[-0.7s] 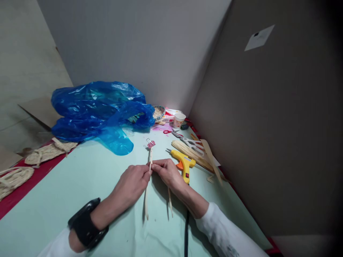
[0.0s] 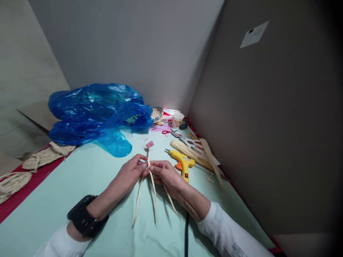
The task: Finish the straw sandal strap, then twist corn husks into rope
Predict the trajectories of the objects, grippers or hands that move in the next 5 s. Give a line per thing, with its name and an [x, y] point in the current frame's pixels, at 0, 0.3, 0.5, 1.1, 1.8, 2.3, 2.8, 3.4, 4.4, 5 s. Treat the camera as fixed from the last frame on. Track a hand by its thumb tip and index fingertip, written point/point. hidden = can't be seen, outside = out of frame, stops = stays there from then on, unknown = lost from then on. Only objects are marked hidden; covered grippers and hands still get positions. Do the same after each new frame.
left hand: [148, 163]/[148, 164] [150, 164]/[150, 166] [150, 166]/[146, 173] [149, 169]/[146, 173] [150, 175]/[148, 169] [148, 175]/[147, 173] [145, 171]/[145, 180] [147, 184]/[151, 185] [149, 172]/[149, 175] [152, 171]/[147, 179]
right hand: [148, 170]/[143, 174] [150, 170]/[147, 167] [153, 172]/[150, 172] [151, 190]/[144, 185] [150, 172]/[149, 178] [152, 169]/[150, 176] [150, 169]/[149, 179] [150, 170]/[145, 174] [151, 173]/[150, 175] [154, 176]/[153, 180]

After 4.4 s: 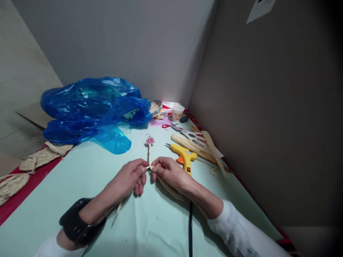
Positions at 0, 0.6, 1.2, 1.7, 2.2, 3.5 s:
left hand: [149, 168]/[150, 171] [152, 167]/[147, 175] [150, 168]/[143, 176] [148, 170]/[144, 176] [148, 172]/[148, 184] [153, 167]/[150, 174]
right hand: [152, 169]/[150, 171] [155, 172]/[154, 176] [147, 191]/[145, 189] [148, 169]/[151, 177] [151, 169]/[150, 178] [153, 172]/[151, 171]

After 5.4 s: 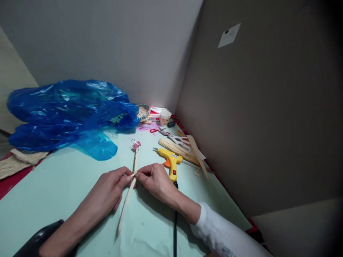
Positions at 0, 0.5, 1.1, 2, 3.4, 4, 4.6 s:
left hand: [134, 176]/[133, 183] [137, 188]/[141, 191] [142, 172]/[141, 175] [141, 177]/[135, 181] [133, 177]/[132, 182] [142, 199]/[139, 210] [138, 178]/[138, 178]
right hand: [138, 176]/[136, 187] [137, 176]/[139, 187] [135, 175]/[135, 184] [142, 183]/[141, 186] [137, 177]/[139, 193] [136, 177]/[129, 181] [140, 182]/[141, 191]

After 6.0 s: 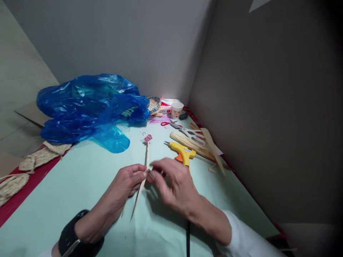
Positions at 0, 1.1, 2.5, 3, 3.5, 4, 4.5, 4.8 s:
corn husk braid with pink binder clip: [147, 166] [146, 165] [160, 164] [155, 164] [151, 164] [148, 154] stops
wide corn husk: [213, 148] [213, 148] [213, 148] [213, 148] [218, 166] [187, 166] [161, 200] [168, 203]
left hand: [152, 173]/[150, 175] [149, 188]/[149, 195] [157, 172]/[149, 180] unknown
right hand: [152, 176]/[150, 173] [149, 172]/[147, 185] [156, 177]/[154, 177] unknown

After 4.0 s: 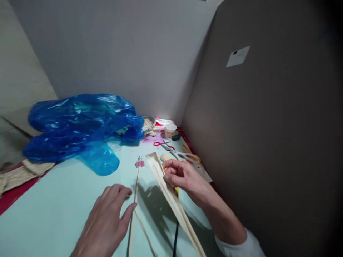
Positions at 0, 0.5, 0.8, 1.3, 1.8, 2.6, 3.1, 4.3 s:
wide corn husk: [173, 200] [143, 242] [150, 246] [152, 251] [151, 251] [151, 255] outside [140, 255]
left hand: [134, 200]/[132, 200] [138, 194]/[136, 202] [140, 196]/[138, 208] [140, 196]/[137, 209] [138, 196]/[136, 210] [139, 197]/[136, 209] [138, 199]/[136, 204] [138, 195]/[135, 202]
right hand: [164, 178]/[163, 172] [137, 208]/[141, 201] [139, 198]/[142, 201] [142, 197]/[145, 201] [142, 198]/[143, 203] [142, 198]/[142, 202] [141, 199]/[140, 204] [141, 196]/[140, 196]

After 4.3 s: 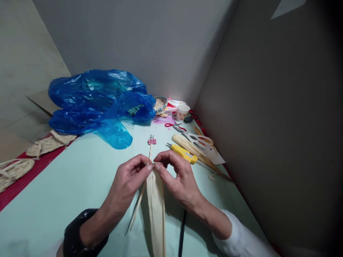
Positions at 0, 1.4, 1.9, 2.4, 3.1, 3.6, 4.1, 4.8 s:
corn husk braid with pink binder clip: [150, 153] [150, 153] [150, 153] [150, 153] [150, 153] [153, 171] [150, 164] [149, 164]
wide corn husk: [156, 211] [136, 209] [197, 212] [283, 217] [216, 164] stops
narrow corn husk strip: hidden hidden [144, 167] [143, 213] [181, 205] [201, 208] [184, 206] [161, 163]
left hand: [154, 164]/[150, 171] [147, 159]/[147, 166] [122, 150]/[121, 157] [128, 149]/[124, 156] [157, 158]/[155, 157] [153, 178]/[150, 180] [153, 173]/[152, 176] [153, 166]/[150, 173]
right hand: [157, 165]/[156, 166] [162, 169]/[160, 175] unknown

